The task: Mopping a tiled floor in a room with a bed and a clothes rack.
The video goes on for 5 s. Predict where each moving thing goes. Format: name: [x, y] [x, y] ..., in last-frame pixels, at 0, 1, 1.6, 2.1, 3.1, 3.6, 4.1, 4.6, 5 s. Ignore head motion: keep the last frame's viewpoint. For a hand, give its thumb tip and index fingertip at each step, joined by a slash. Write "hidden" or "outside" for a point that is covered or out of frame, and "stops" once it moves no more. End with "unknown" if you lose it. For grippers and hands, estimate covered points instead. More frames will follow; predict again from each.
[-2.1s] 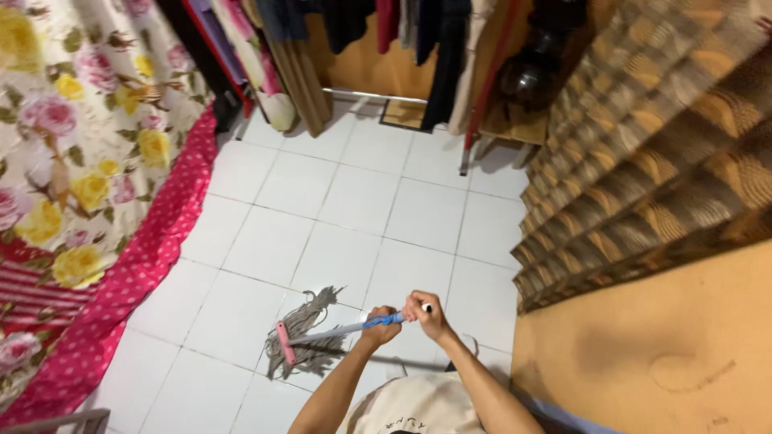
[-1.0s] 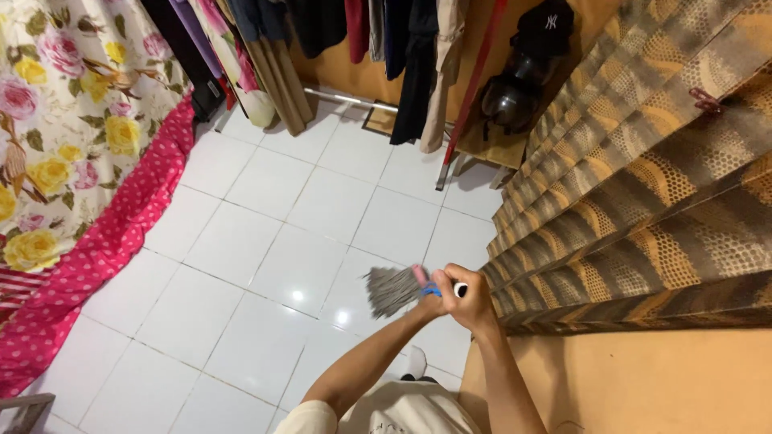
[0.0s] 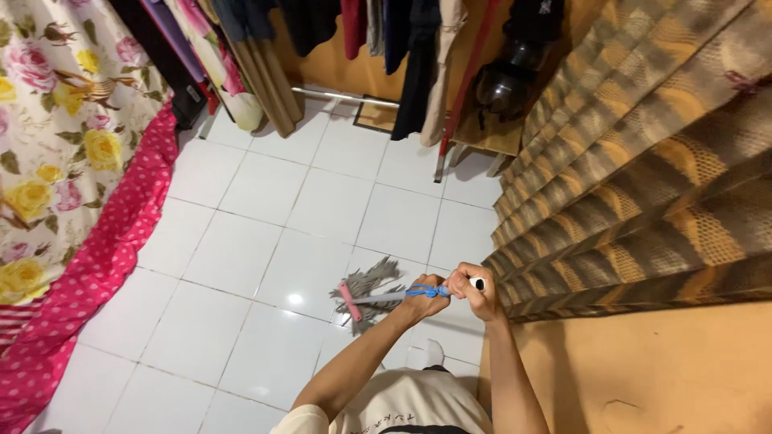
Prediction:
string mop with pink clamp and blue handle: [392, 295] [302, 313] [447, 231] [477, 209] [307, 292] [283, 302] [392, 223] [463, 183] [446, 179]
left hand: [445, 290]/[444, 287] [357, 291]/[356, 295] [484, 230]/[479, 230] [509, 231]/[501, 231] [364, 272]/[363, 272] [336, 282]/[336, 284] [435, 213]/[434, 211] [502, 200]/[503, 198] [488, 188]/[484, 189]
right hand: [456, 273]/[463, 290] [351, 268]/[363, 283] [469, 197]/[477, 210] [498, 195]/[501, 205] [360, 252]/[370, 262] [329, 257]/[339, 270] [417, 183]/[430, 197] [473, 162]/[478, 170] [469, 156]/[477, 168]

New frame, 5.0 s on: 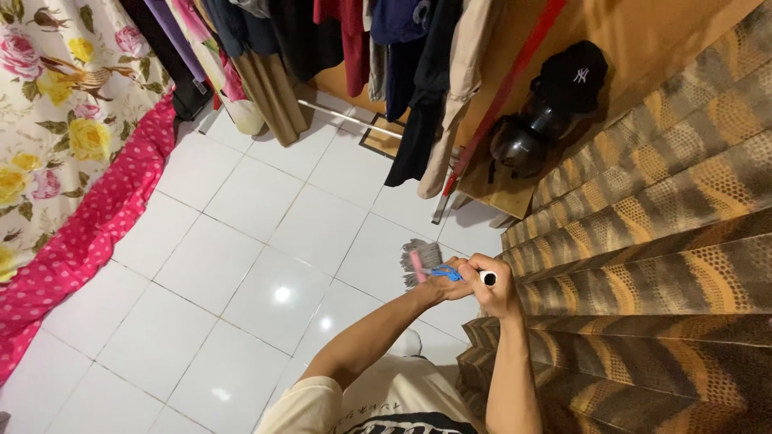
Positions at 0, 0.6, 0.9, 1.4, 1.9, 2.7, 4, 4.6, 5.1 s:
string mop with pink clamp and blue handle: [435, 272] [291, 309] [273, 322] [361, 288] [408, 270] [308, 288] [307, 237] [375, 194] [299, 210]
left hand: [481, 284]/[477, 281] [346, 299]/[347, 290] [330, 303]/[327, 301] [415, 282]/[412, 283] [449, 282]/[445, 279] [368, 291]/[372, 285] [362, 231]/[360, 234] [415, 217]/[412, 211] [356, 215]/[358, 215]
right hand: [462, 267]/[470, 279] [338, 280]/[344, 293] [320, 292]/[330, 305] [393, 270]/[402, 287] [420, 272]/[420, 276] [356, 277]/[363, 292] [340, 201]/[351, 218] [375, 185]/[377, 185] [325, 182]/[331, 195]

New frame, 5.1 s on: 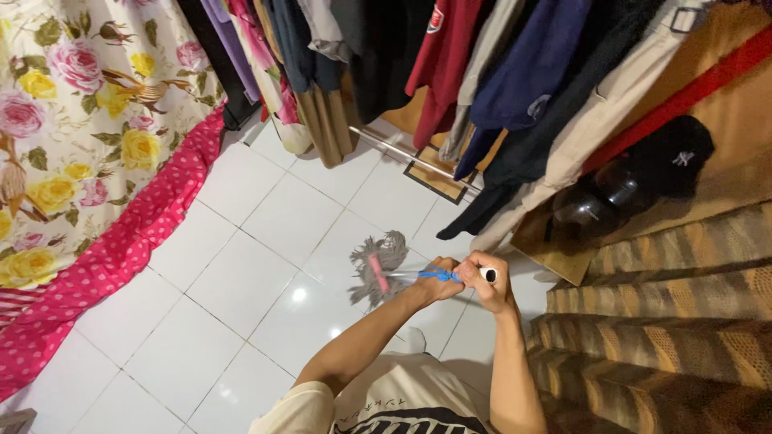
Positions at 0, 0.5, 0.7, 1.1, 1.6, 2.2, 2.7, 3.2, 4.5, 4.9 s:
string mop with pink clamp and blue handle: [411, 274] [318, 312] [313, 316] [388, 288] [423, 261] [355, 281] [287, 308] [272, 304] [378, 206] [310, 232]
left hand: [463, 280]/[462, 277] [374, 301]/[374, 294] [371, 303]/[369, 298] [440, 277]/[435, 278] [462, 274]/[465, 269] [412, 284]/[410, 278] [352, 296]/[351, 295] [334, 288]/[333, 287] [426, 214]/[423, 213] [369, 226]/[369, 223]
right hand: [464, 264]/[464, 275] [377, 283]/[386, 298] [374, 288]/[385, 302] [419, 266]/[430, 282] [427, 261]/[438, 270] [392, 278]/[397, 288] [343, 286]/[350, 301] [323, 272]/[332, 286] [399, 192]/[409, 201] [351, 206]/[353, 215]

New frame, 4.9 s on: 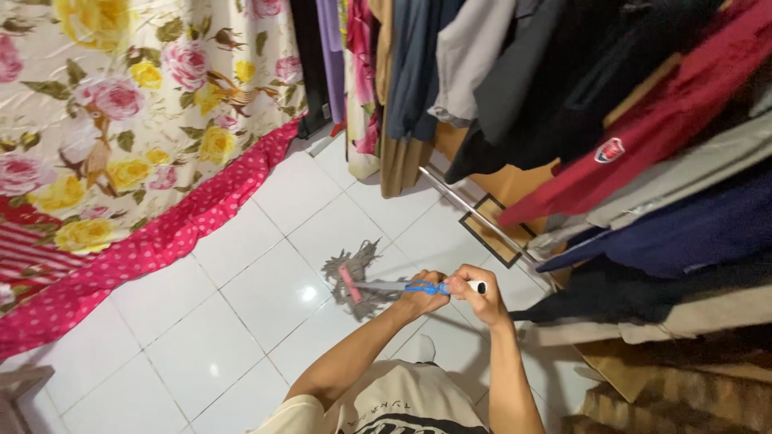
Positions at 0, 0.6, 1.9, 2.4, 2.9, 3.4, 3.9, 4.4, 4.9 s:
string mop with pink clamp and blue handle: [392, 286] [326, 308] [415, 287] [316, 308] [275, 322] [297, 300] [407, 241] [414, 215] [336, 236]
left hand: [447, 289]/[446, 284] [383, 297]/[382, 291] [467, 290]/[467, 284] [375, 301]/[378, 297] [337, 312]/[338, 306] [353, 282]/[352, 278] [453, 240]/[447, 241] [458, 229]/[453, 231] [388, 235]/[391, 231]
right hand: [453, 280]/[451, 288] [391, 279]/[399, 299] [473, 277]/[476, 293] [378, 284]/[388, 301] [334, 298]/[343, 313] [343, 263]/[355, 280] [425, 216]/[439, 229] [435, 202]/[439, 211] [384, 208]/[392, 222]

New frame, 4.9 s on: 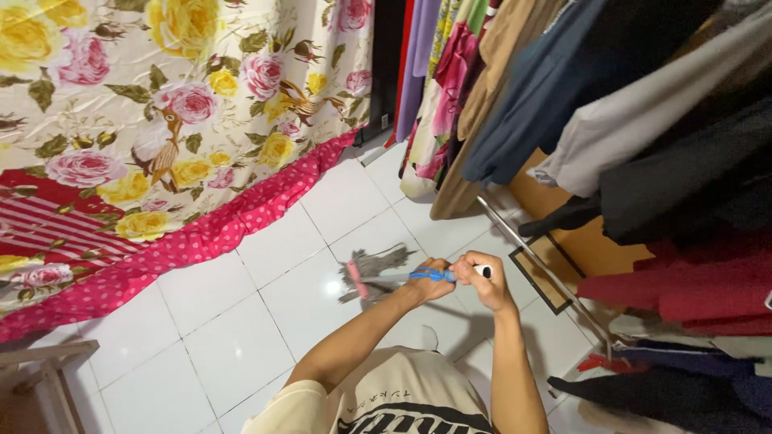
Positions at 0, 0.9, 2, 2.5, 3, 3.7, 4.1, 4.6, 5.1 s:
string mop with pink clamp and blue handle: [398, 277] [371, 290] [390, 277] [295, 301] [271, 298] [337, 249] [417, 212] [401, 205] [306, 241]
left hand: [449, 279]/[451, 274] [427, 278]/[423, 279] [447, 283]/[444, 278] [358, 295]/[361, 291] [333, 285]/[333, 283] [391, 237]/[389, 239] [459, 221]/[452, 219] [454, 218]/[452, 214] [367, 235]/[367, 233]
right hand: [461, 263]/[466, 278] [420, 267]/[434, 287] [438, 279]/[444, 292] [356, 282]/[364, 299] [326, 275]/[336, 291] [388, 219]/[397, 235] [427, 191]/[429, 200] [439, 188]/[446, 208] [361, 203]/[369, 220]

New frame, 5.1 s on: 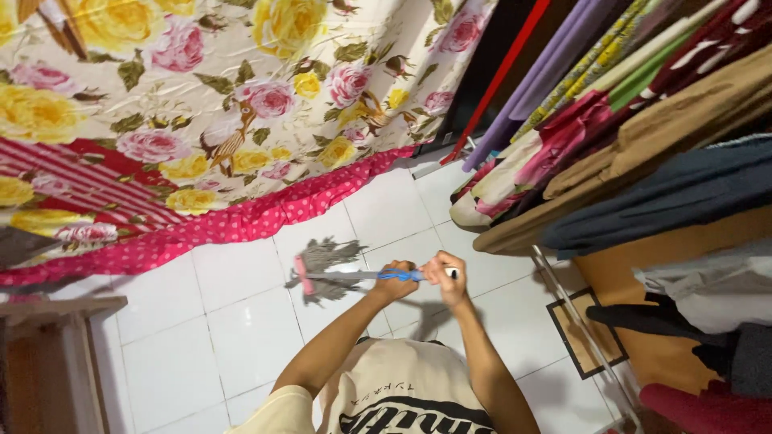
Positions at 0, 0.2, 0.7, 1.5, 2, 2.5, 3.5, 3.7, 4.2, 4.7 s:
string mop with pink clamp and blue handle: [358, 275] [334, 281] [409, 264] [431, 256] [339, 263] [308, 257] [473, 185] [477, 183] [396, 192] [305, 228]
left hand: [415, 277]/[414, 273] [391, 280]/[389, 277] [464, 264]/[459, 265] [481, 275]/[476, 265] [400, 266]/[397, 271] [372, 257]/[371, 255] [511, 209]/[508, 203] [520, 205]/[519, 198] [452, 201]/[453, 198] [360, 226]/[360, 221]
right hand: [433, 256]/[436, 275] [403, 264]/[409, 281] [461, 251]/[472, 273] [479, 262]/[482, 275] [401, 254]/[409, 273] [375, 239]/[380, 258] [491, 172]/[493, 183] [506, 171]/[501, 176] [458, 170]/[467, 188] [362, 197]/[371, 212]

